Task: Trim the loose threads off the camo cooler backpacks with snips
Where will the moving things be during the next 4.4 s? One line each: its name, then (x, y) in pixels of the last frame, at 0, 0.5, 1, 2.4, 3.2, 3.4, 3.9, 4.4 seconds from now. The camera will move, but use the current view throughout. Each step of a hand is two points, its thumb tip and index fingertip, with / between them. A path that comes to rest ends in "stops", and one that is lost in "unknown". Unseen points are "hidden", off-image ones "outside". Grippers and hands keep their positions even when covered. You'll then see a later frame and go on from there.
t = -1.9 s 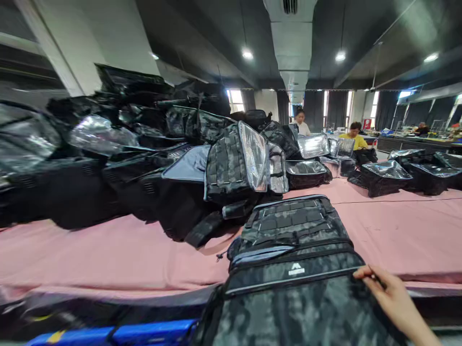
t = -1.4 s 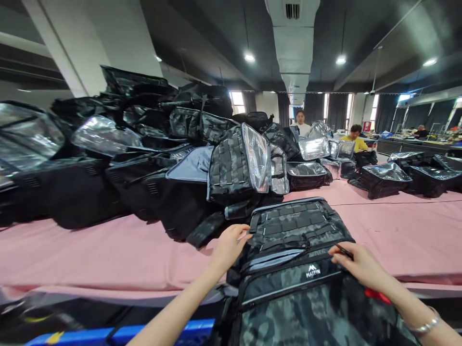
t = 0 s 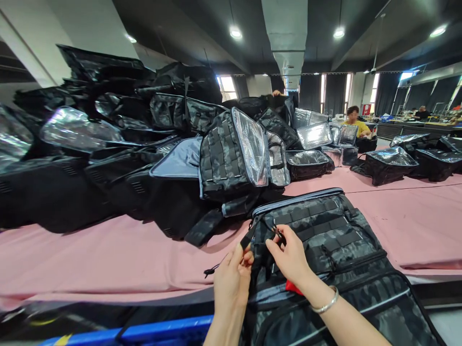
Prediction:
camo cooler backpack with white logo: (328, 274) (334, 280) (336, 283) (340, 283) (340, 282) (340, 281) (342, 281) (336, 282)
thread snips with red ribbon: (279, 235) (270, 251) (271, 254) (270, 256) (266, 255) (266, 254) (269, 253) (287, 244)
left hand: (246, 242)/(246, 244) (245, 255)/(243, 256) (247, 257)/(244, 260) (250, 260)/(249, 261) (248, 260)/(246, 260) (249, 260)/(247, 261) (253, 258)/(251, 263) (247, 255)/(244, 261)
right hand: (271, 242)/(272, 233) (268, 255)/(268, 247) (270, 257)/(269, 250) (267, 263)/(266, 259) (270, 261)/(269, 257) (270, 260)/(269, 257) (270, 257)/(270, 254) (277, 248)/(276, 242)

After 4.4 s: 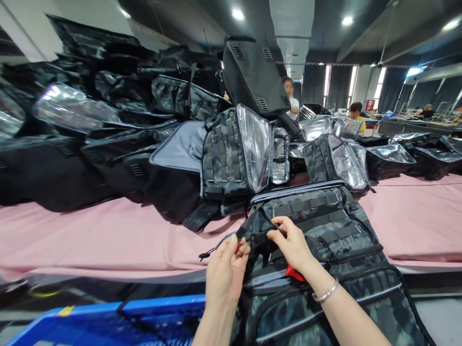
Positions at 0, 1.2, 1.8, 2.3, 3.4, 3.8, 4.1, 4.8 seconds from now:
camo cooler backpack with white logo: (325, 266) (309, 248) (306, 240) (306, 235) stops
thread snips with red ribbon: (280, 230) (349, 198) (351, 205) (351, 205) (356, 208) (354, 208) (355, 211) (351, 206)
left hand: (241, 237)/(238, 243) (288, 237)/(285, 231) (336, 202)/(338, 202) (340, 204)/(340, 207) (346, 204)/(343, 207) (341, 200)/(340, 202) (344, 203)/(343, 204) (341, 200)/(339, 202)
right hand: (270, 233)/(270, 227) (345, 199)/(344, 195) (349, 206)/(347, 205) (351, 208)/(348, 204) (359, 213)/(360, 213) (357, 214)/(357, 213) (358, 214)/(358, 212) (355, 210)/(352, 209)

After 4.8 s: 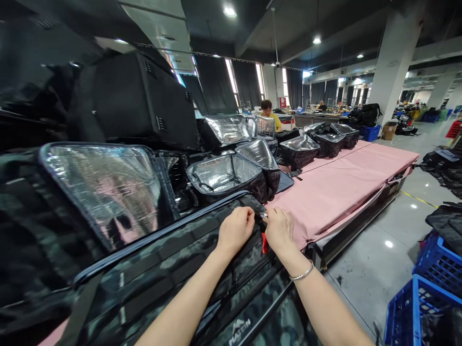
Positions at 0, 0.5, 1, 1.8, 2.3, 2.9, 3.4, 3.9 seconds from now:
thread snips with red ribbon: (263, 215) (271, 213) (269, 211) (265, 216) (265, 217) (271, 213) (277, 215) (276, 214)
left hand: (250, 215)/(251, 217) (255, 217)/(254, 213) (252, 217)/(253, 221) (254, 218)/(255, 218) (254, 217)/(254, 218) (257, 215)/(258, 210) (228, 205)/(230, 210) (245, 215)/(248, 215)
right hand: (268, 218)/(266, 218) (266, 218)/(269, 214) (268, 216)/(272, 208) (270, 220)/(271, 217) stops

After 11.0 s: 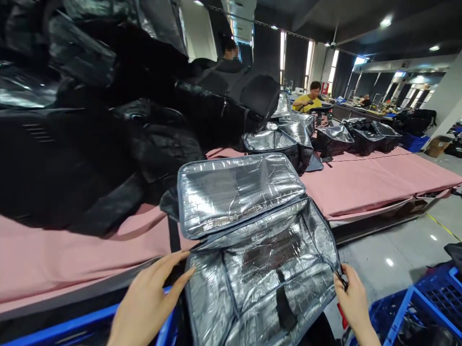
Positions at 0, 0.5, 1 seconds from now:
thread snips with red ribbon: (342, 280) (343, 297) (351, 279)
right hand: (339, 279)/(338, 268) (336, 295)/(340, 299) (341, 272)/(340, 270)

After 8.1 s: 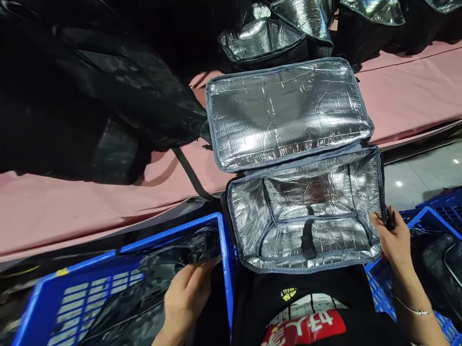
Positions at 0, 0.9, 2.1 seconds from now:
thread snips with red ribbon: (390, 218) (388, 218) (281, 244)
small pale green sticker: (215, 260) (248, 268) (243, 269)
left hand: (211, 268)/(219, 262) (239, 277)/(246, 272) (241, 277)/(241, 271)
right hand: (372, 216)/(374, 213) (372, 215)/(373, 211) (268, 253)/(265, 252)

